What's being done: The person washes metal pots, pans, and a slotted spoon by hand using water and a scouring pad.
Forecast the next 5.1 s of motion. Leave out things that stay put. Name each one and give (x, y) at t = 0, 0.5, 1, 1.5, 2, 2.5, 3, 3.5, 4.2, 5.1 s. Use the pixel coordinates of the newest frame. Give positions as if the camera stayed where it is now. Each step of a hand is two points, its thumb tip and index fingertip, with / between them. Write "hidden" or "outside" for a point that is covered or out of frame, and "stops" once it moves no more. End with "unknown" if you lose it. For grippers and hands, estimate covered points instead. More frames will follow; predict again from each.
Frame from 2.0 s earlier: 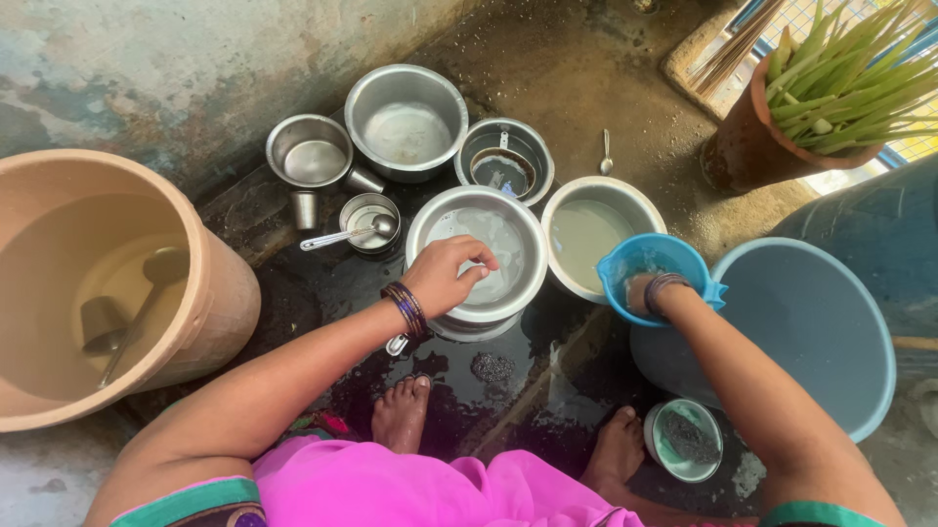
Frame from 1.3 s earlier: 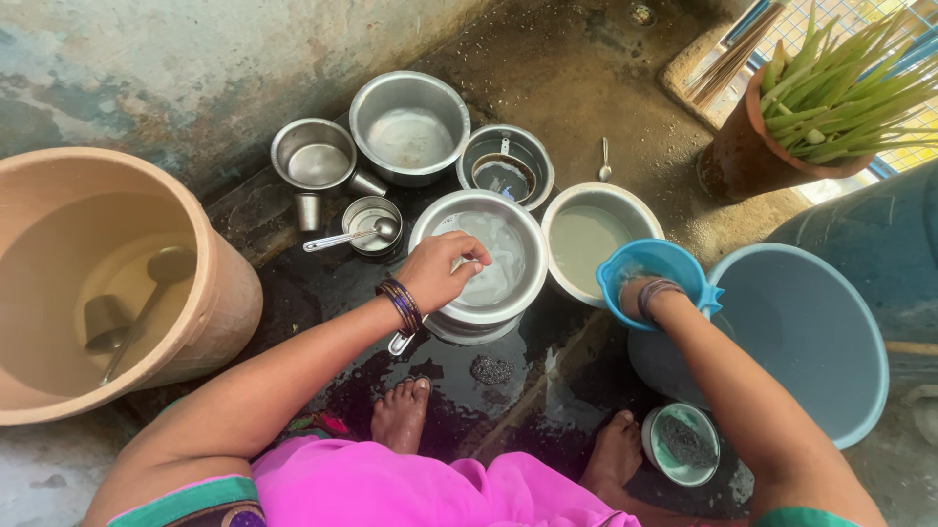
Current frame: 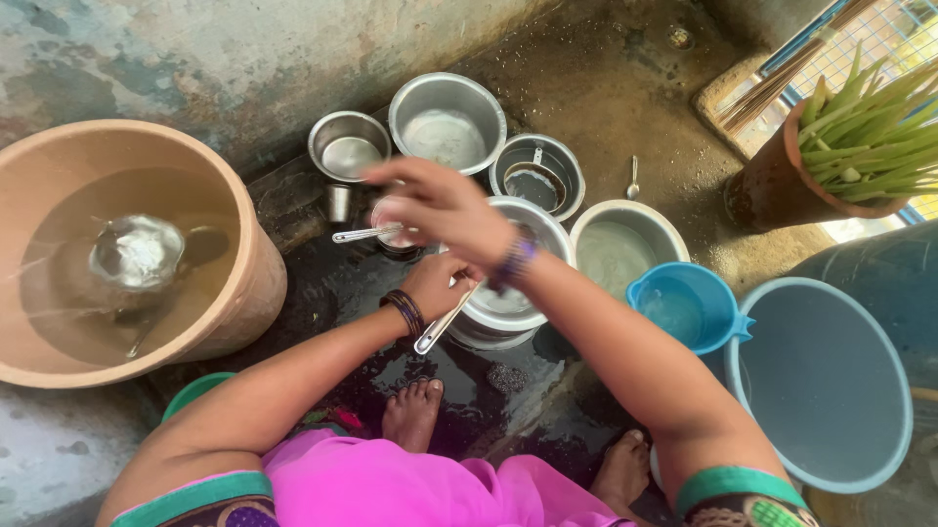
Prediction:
steel slotted spoon: (462, 300) (467, 302) (440, 266) (435, 256) (420, 252) (456, 274) (434, 248) (433, 239) (459, 233) (411, 226)
wide-rimmed steel bowl: (506, 263) (506, 263) (506, 263) (506, 263) (506, 263) (506, 263) (506, 263) (506, 263) (506, 263) (552, 155)
left hand: (471, 281)/(474, 276) (483, 278)/(490, 255) (459, 269)/(477, 252) (455, 257)/(466, 244) (434, 247)/(451, 234) (467, 261)/(471, 272) (431, 253)/(442, 228) (449, 228)/(461, 221) (446, 260)/(450, 246) (418, 236)/(418, 236)
right hand: (384, 207)/(363, 174) (552, 274)/(554, 260) (505, 284)/(503, 233) (492, 233)/(481, 226) (545, 240)/(531, 241) (470, 233)/(477, 197) (547, 242)/(544, 242) (476, 198)/(489, 173) (528, 208)/(537, 202) (566, 191)/(572, 177)

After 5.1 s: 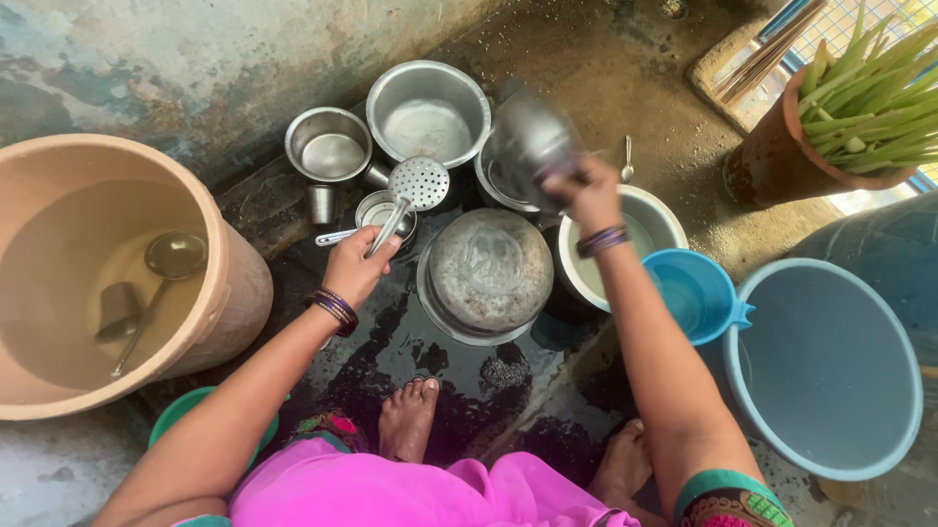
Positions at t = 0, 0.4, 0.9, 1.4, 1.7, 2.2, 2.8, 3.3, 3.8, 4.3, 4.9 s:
steel slotted spoon: (388, 230) (397, 225) (432, 265) (446, 277) (460, 293) (470, 292) (453, 274) (455, 276) (476, 265) (570, 206) (508, 260)
wide-rimmed steel bowl: (531, 148) (501, 248) (488, 278) stops
left hand: (396, 241)/(396, 240) (409, 234)/(408, 238) (442, 270)/(436, 258) (460, 284)/(455, 268) (492, 293)/(488, 278) (485, 298)/(482, 286) (478, 271)/(480, 258) (474, 275)/(475, 263) (497, 242)/(509, 229) (512, 239)/(515, 253) (533, 265)/(526, 264)
right hand: (549, 185)/(554, 169) (521, 293)/(506, 290) (607, 255)/(612, 250) (686, 241)/(676, 228) (502, 237)/(495, 234) (614, 210)/(601, 203) (546, 232)/(519, 243) (661, 216)/(643, 219) (676, 229)/(661, 222) (708, 147)/(731, 131) (654, 217)/(646, 216)

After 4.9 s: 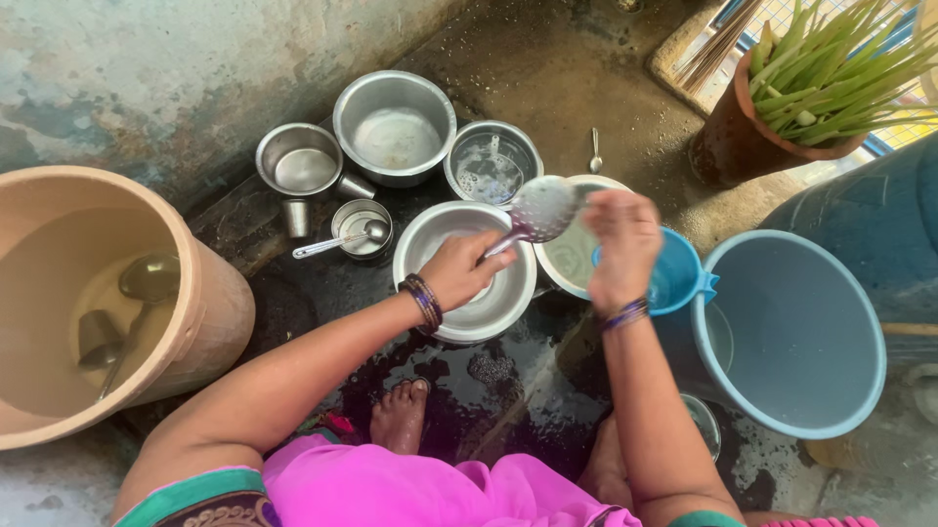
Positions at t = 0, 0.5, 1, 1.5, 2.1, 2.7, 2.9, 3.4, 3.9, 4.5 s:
steel slotted spoon: (485, 255) (471, 261) (467, 280) (439, 269) (434, 272) (464, 273) (495, 254) (543, 224) (484, 270) (462, 262)
left hand: (509, 257)/(504, 258) (491, 264)/(487, 264) (486, 285)/(480, 281) (471, 258)/(467, 252) (464, 260)/(460, 250) (495, 247)/(503, 253) (521, 235)/(530, 244) (458, 264)/(468, 268) (498, 272)/(509, 270) (479, 266)/(486, 267)
right hand: (621, 203)/(615, 204) (616, 219)/(599, 222) (640, 220)/(632, 218) (516, 255)/(515, 235) (568, 248)/(581, 202) (566, 226)/(554, 228) (531, 205)/(549, 173) (626, 179)/(650, 158) (584, 207)/(573, 206) (617, 220)/(596, 209)

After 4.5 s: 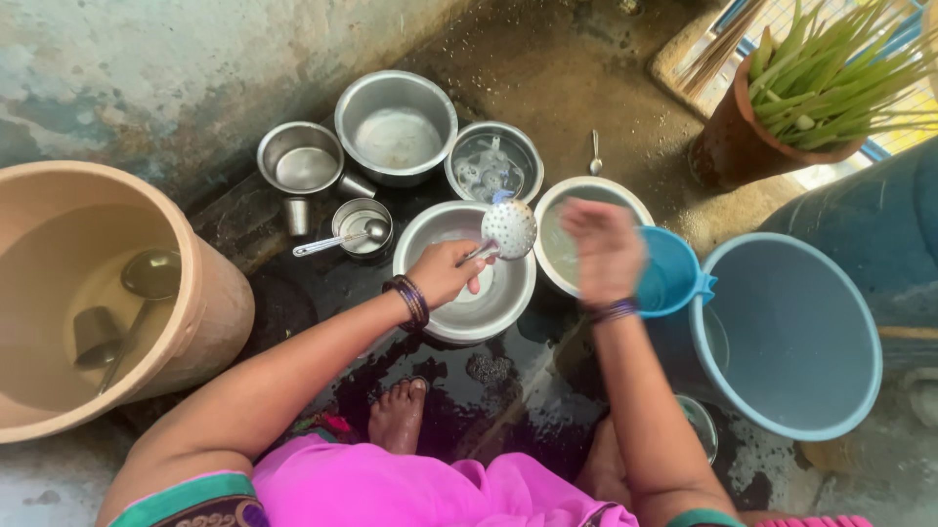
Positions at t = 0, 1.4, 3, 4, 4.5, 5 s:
steel slotted spoon: (463, 262) (453, 236) (484, 203) (316, 195) (75, 356) (135, 346)
left hand: (480, 266)/(487, 267) (482, 236)/(474, 219) (501, 182)/(516, 184) (318, 229)/(302, 204) (160, 263)/(146, 247) (414, 282)/(405, 275)
right hand: (618, 222)/(597, 212) (603, 214)/(612, 197) (531, 155)/(548, 126) (496, 215)/(502, 183) (491, 282)/(496, 250) (430, 324)/(420, 297)

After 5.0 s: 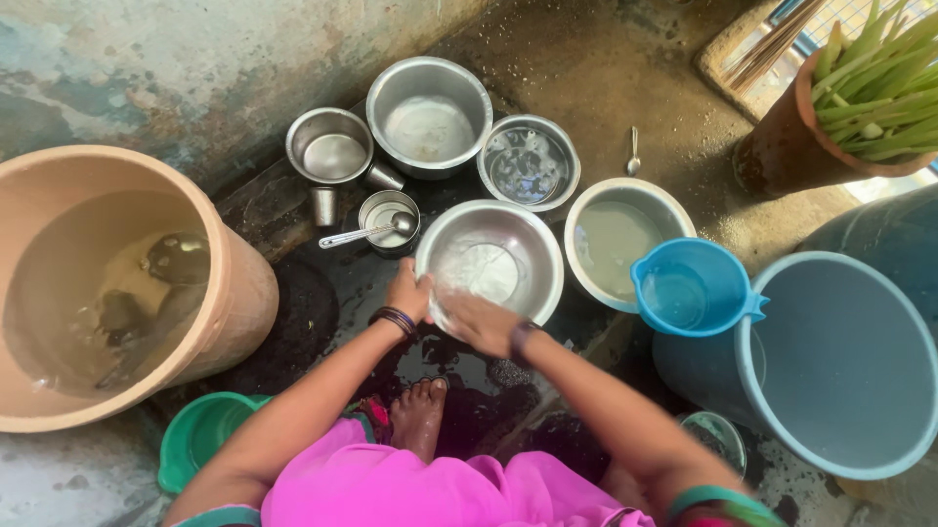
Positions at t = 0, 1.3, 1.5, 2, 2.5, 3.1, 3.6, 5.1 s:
wide-rimmed steel bowl: (490, 268) (492, 261) (502, 265) (512, 261) (508, 268) (508, 271) (509, 274) (471, 246)
left hand: (432, 277)/(422, 269) (441, 286)/(426, 268) (444, 277)/(431, 260) (457, 285)/(441, 266) (450, 279)/(437, 258) (449, 273)/(440, 255) (446, 265)/(440, 262) (500, 250)/(530, 210)
right hand: (447, 323)/(437, 294) (497, 319)/(480, 299) (485, 322)/(467, 298) (482, 330)/(483, 290) (461, 317)/(461, 279) (492, 342)/(490, 301) (456, 262)/(425, 235) (533, 243)/(533, 242)

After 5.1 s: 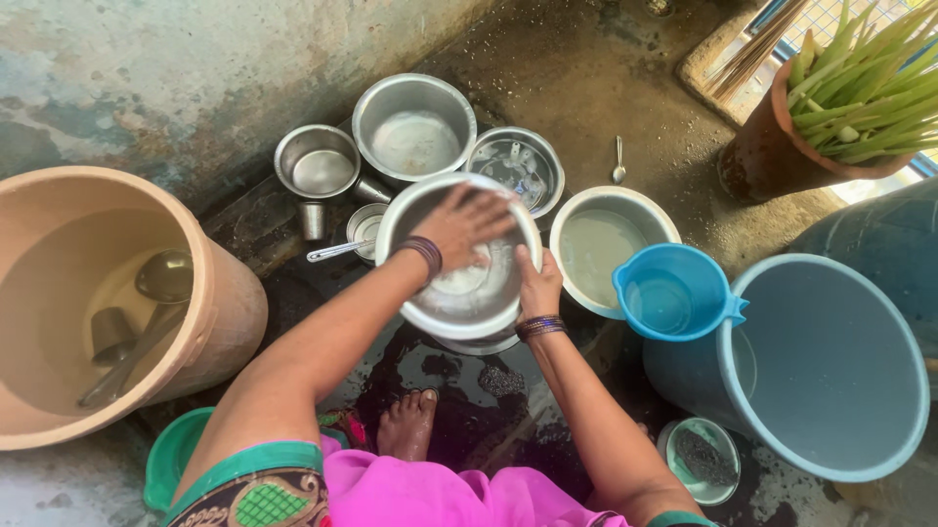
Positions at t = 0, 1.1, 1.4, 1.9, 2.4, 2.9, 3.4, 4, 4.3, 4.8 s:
wide-rimmed steel bowl: (459, 256) (434, 280) (461, 262) (464, 258) (472, 249) (465, 268) (441, 285) (473, 248) (464, 261) (461, 268)
left hand: (487, 259)/(516, 219) (473, 281)/(505, 239) (429, 243)/(412, 188) (468, 296)/(453, 236) (479, 301)/(463, 245) (435, 236)/(441, 176) (463, 273)/(504, 228) (494, 340)/(481, 285) (466, 297)/(465, 243) (466, 303)/(459, 235)
right hand: (520, 251)/(521, 249) (499, 263)/(498, 258) (524, 249)/(524, 245) (526, 254)/(525, 252) (537, 249)/(536, 250) (529, 259)/(527, 260) (513, 266)/(505, 260) (543, 245)/(537, 245) (536, 252)/(527, 252) (533, 256)/(526, 256)

